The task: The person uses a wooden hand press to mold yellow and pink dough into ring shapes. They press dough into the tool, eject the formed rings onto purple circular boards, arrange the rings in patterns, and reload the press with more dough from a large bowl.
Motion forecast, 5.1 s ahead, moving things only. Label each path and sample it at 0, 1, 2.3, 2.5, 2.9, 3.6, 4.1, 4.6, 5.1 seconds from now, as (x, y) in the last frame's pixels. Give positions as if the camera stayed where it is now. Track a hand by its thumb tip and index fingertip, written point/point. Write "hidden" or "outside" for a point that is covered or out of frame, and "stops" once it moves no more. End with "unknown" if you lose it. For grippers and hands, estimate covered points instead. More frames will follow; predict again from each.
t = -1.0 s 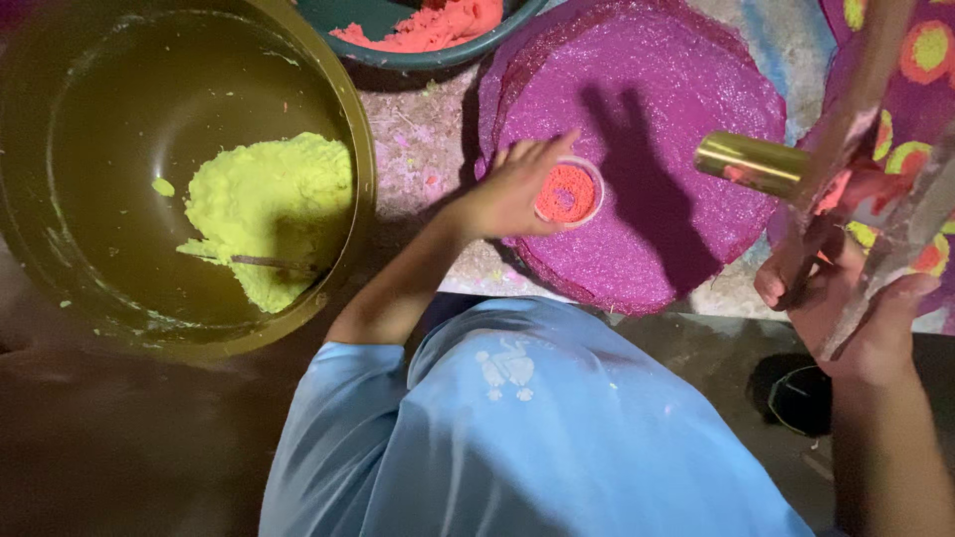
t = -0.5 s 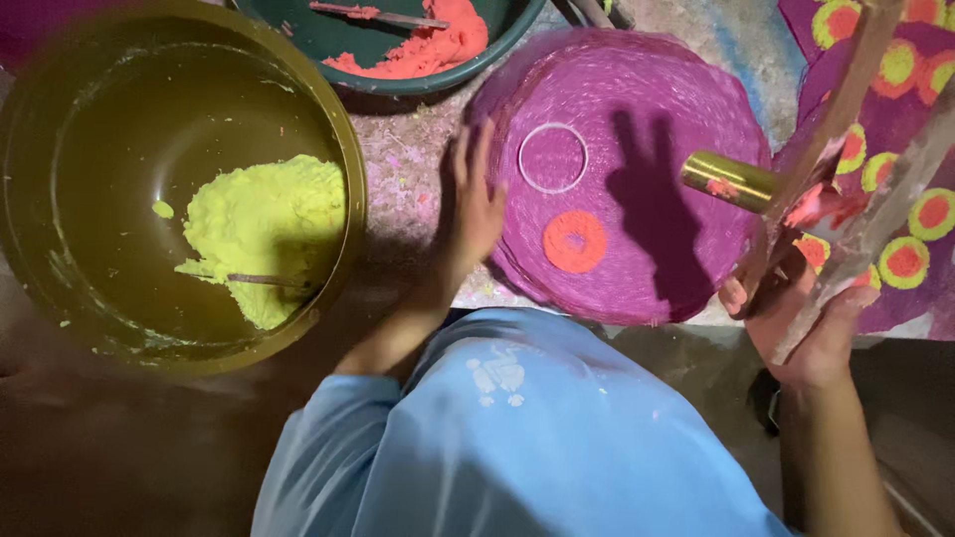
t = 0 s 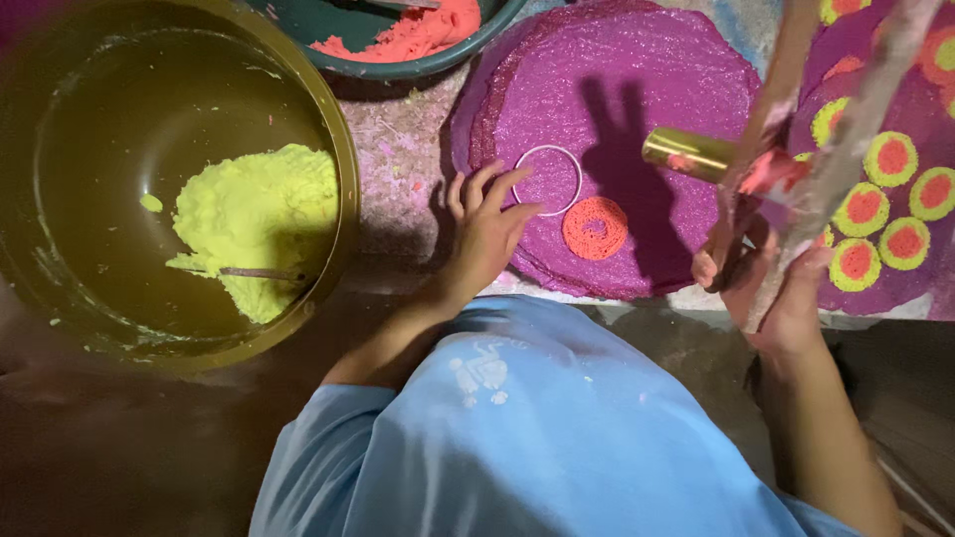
wooden hand press with brass cylinder: (764, 173) (578, 152) (818, 170) (819, 178) (560, 287) (134, 132) outside outside outside
thin white plastic ring mold: (546, 180) (541, 190) (551, 174) (571, 111) (568, 90) stops
flat spatula stick with pink dough: (406, 3) (406, 3) (406, 3) (406, 3) (406, 3) (406, 3) outside outside outside
left hand: (528, 226)/(541, 208) (445, 60)/(480, 78) (551, 214)/(563, 98) (571, 164)/(581, 32) (550, 266)/(575, 243) (216, 178)/(276, 138) outside outside outside
right hand: (837, 262)/(733, 221) (630, 173)/(659, 225) (878, 239)/(773, 236) (855, 244)/(765, 250) (630, 346)/(665, 274) (525, 161)/(540, 113) outside outside outside

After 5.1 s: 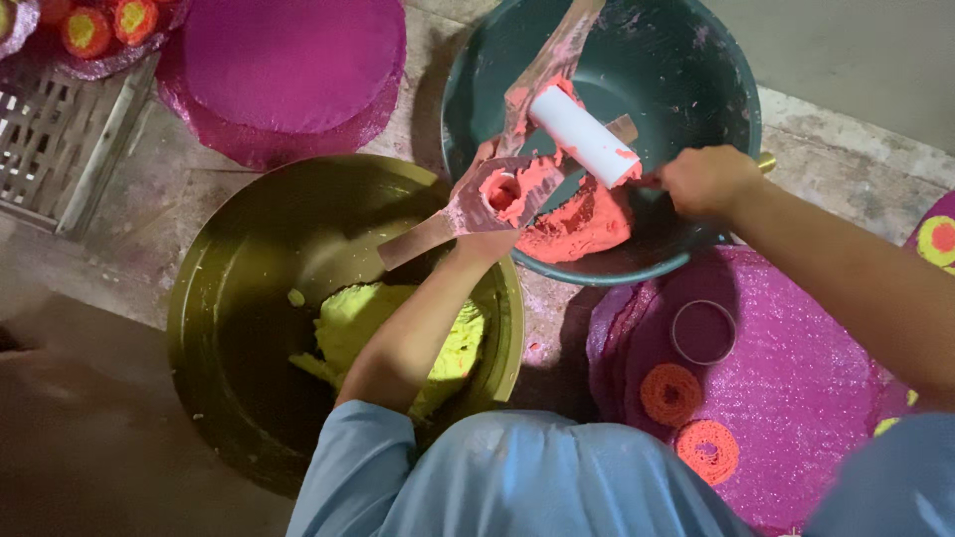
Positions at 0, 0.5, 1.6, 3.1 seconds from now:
wooden hand press with brass cylinder: (504, 191) (506, 184) (493, 179) (520, 223)
flat spatula stick with pink dough: (645, 180) (589, 219) (587, 184) (578, 221)
left hand: (545, 186)/(527, 158) (543, 179)/(527, 149) (533, 193)/(523, 158) (542, 230)/(543, 184)
right hand: (677, 197)/(666, 188) (609, 240)/(593, 226) (685, 270)/(675, 246) (673, 286)/(641, 251)

